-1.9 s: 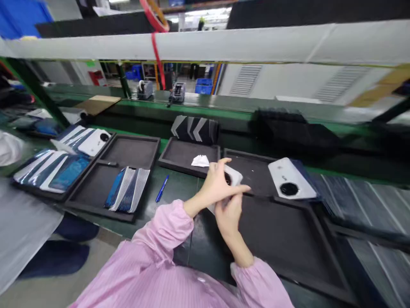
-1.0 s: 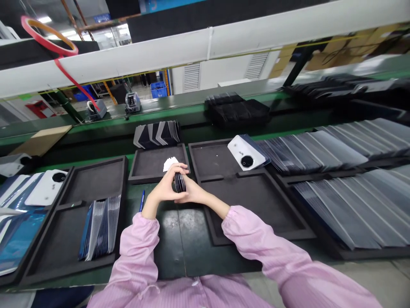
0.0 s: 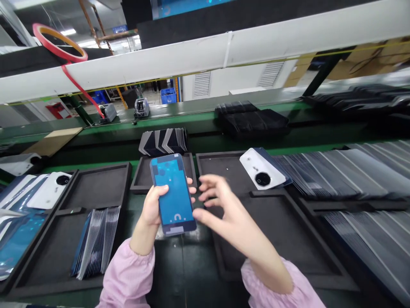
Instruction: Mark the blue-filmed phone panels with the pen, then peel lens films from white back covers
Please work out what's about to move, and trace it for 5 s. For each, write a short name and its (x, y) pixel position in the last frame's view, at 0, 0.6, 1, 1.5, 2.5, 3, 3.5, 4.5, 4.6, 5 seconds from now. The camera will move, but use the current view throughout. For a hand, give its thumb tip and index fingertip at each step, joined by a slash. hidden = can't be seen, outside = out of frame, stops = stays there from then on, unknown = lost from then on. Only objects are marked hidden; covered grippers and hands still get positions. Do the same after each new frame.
stack of blue-filmed phone panels: (173, 194) (181, 215) (182, 210) (184, 211) (186, 208) (167, 198) stops
left hand: (172, 186)/(185, 179) (181, 199)/(191, 194) (169, 182)/(192, 188) (175, 194)/(187, 193) (183, 192)/(183, 189) (162, 178)/(178, 181) (160, 181)/(172, 183) (158, 177)/(171, 177) (153, 175)/(167, 175) (154, 177)/(180, 180)
right hand: (188, 210)/(196, 184) (194, 195)/(183, 188) (190, 197)/(182, 183) (194, 200)/(187, 186) (192, 199)/(190, 180) (202, 186)/(199, 177) (201, 190)/(198, 177) (206, 179)/(203, 174) (204, 181)/(202, 174) (207, 182)/(208, 172)

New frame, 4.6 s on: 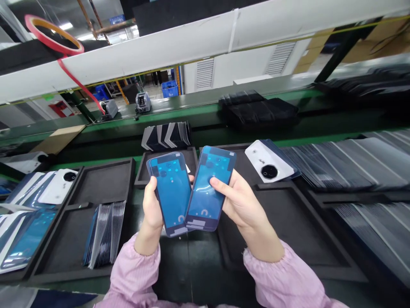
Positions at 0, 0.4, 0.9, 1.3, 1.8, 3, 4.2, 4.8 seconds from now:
stack of blue-filmed phone panels: (172, 192) (171, 193) (173, 192) (168, 187) (171, 194) (177, 185) (177, 187) (178, 203)
left hand: (156, 171)/(170, 170) (157, 172)/(183, 175) (160, 171)/(181, 173) (179, 178)/(175, 173) (153, 173)/(181, 171) (178, 178)/(182, 175) (177, 181)/(178, 175) (154, 183)/(171, 182)
right hand: (208, 175)/(206, 168) (211, 175)/(212, 166) (210, 179)/(203, 171) (199, 187)/(196, 179) (214, 173)/(211, 167) (208, 177)/(205, 160) (209, 187)/(210, 169) (212, 176)/(206, 160)

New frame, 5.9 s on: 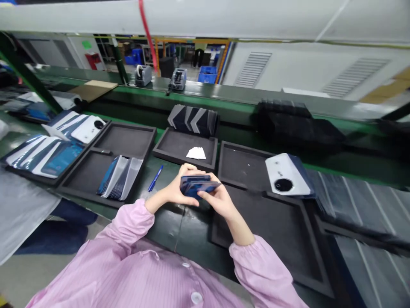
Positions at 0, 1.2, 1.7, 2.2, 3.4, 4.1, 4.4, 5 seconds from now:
stack of blue-filmed phone panels: (197, 186) (179, 186) (171, 177) (157, 160) (204, 145) (202, 145) (207, 148) (211, 148)
blue pen: (156, 178) (156, 178) (156, 178) hidden (260, 192) (266, 181) (236, 175) (238, 177)
left hand: (201, 209)/(202, 174) (180, 219)/(190, 175) (176, 193)/(178, 166) (142, 143)/(165, 143) (214, 143)/(214, 135) (213, 142)/(213, 136) (216, 146)/(211, 141) (212, 135)/(208, 139)
right hand: (197, 189)/(198, 179) (178, 209)/(174, 185) (169, 199)/(168, 178) (171, 158)/(176, 157) (209, 169)/(218, 183) (229, 160)/(224, 166) (216, 159)/(230, 143) (216, 159)/(222, 147)

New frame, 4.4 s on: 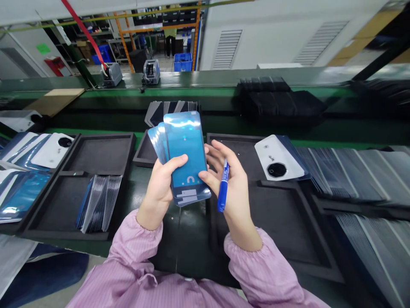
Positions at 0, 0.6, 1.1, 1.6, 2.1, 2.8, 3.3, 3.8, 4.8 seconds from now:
stack of blue-filmed phone panels: (184, 157) (189, 156) (177, 148) (176, 150) (181, 152) (199, 163) (203, 158) (182, 143) (211, 164)
blue pen: (224, 185) (227, 187) (256, 196) (241, 198) (266, 191) (254, 182) (245, 177) (253, 196) (265, 181)
left hand: (193, 155)/(188, 146) (185, 143)/(185, 144) (172, 141)/(168, 138) (173, 141)/(169, 142) (179, 143)/(174, 142) (196, 153)/(192, 149) (206, 164)/(196, 150) (180, 147)/(171, 140) (213, 169)/(202, 152)
right hand: (196, 171)/(210, 146) (196, 171)/(203, 151) (215, 181)/(209, 189) (183, 186)/(195, 195) (242, 155)/(223, 160) (212, 165)/(218, 157) (221, 155)/(229, 143) (190, 185)/(208, 196) (236, 151)/(230, 150)

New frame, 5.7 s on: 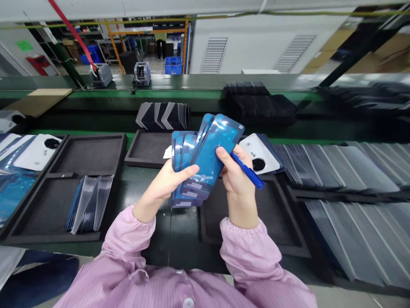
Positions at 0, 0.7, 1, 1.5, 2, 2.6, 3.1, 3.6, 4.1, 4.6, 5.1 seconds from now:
stack of blue-filmed phone panels: (200, 160) (166, 139) (167, 142) (170, 142) (199, 162) (190, 160) (192, 159) (179, 166) (171, 165) (166, 168) (170, 169)
small stack of blue-filmed phone panels: hidden hidden hidden hidden hidden hidden hidden (217, 152) (224, 193) (226, 189) (213, 172)
blue pen: (246, 169) (210, 188) (202, 186) (205, 175) hidden (236, 171) (226, 169) (233, 173) (237, 207) (233, 186) (308, 197)
left hand: (204, 167)/(200, 157) (167, 141)/(162, 141) (169, 141)/(166, 142) (172, 143)/(169, 142) (197, 161)/(195, 156) (184, 149)/(186, 147) (191, 154)/(193, 149) (177, 140)/(193, 148) (165, 135)/(185, 142) (144, 134)/(186, 138) (156, 142)/(183, 135)
right hand: (217, 146)/(216, 146) (172, 184)/(189, 189) (169, 184)/(189, 194) (194, 168)/(202, 171) (204, 155)/(205, 155) (203, 161)/(204, 154) (206, 154)/(206, 147) (214, 151)/(220, 142) (240, 204)/(230, 194) (218, 181)/(220, 178) (255, 165)/(242, 157)

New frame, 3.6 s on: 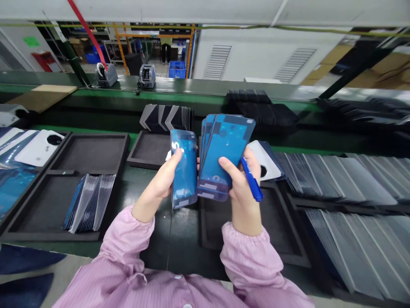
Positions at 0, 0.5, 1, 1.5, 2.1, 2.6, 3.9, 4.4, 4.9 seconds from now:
stack of blue-filmed phone panels: (184, 169) (176, 167) (172, 170) (176, 171) (176, 160) (177, 160) (171, 153) (170, 153) (140, 143)
small stack of blue-filmed phone panels: (223, 157) (225, 198) (227, 194) (218, 177) stops
blue pen: (250, 179) (240, 213) (236, 192) (321, 206) (229, 195) (223, 196) (225, 203) (220, 200) (181, 200)
left hand: (184, 143)/(198, 152) (172, 138)/(190, 145) (152, 136)/(193, 141) (163, 144)/(189, 139) (164, 142)/(185, 143) (163, 141)/(186, 143) (172, 146)/(172, 146) (171, 146)/(173, 145) (142, 140)/(136, 131)
right hand: (220, 156)/(226, 148) (241, 210)/(231, 199) (220, 186)/(221, 183) (260, 172)/(246, 163) (182, 190)/(194, 203) stops

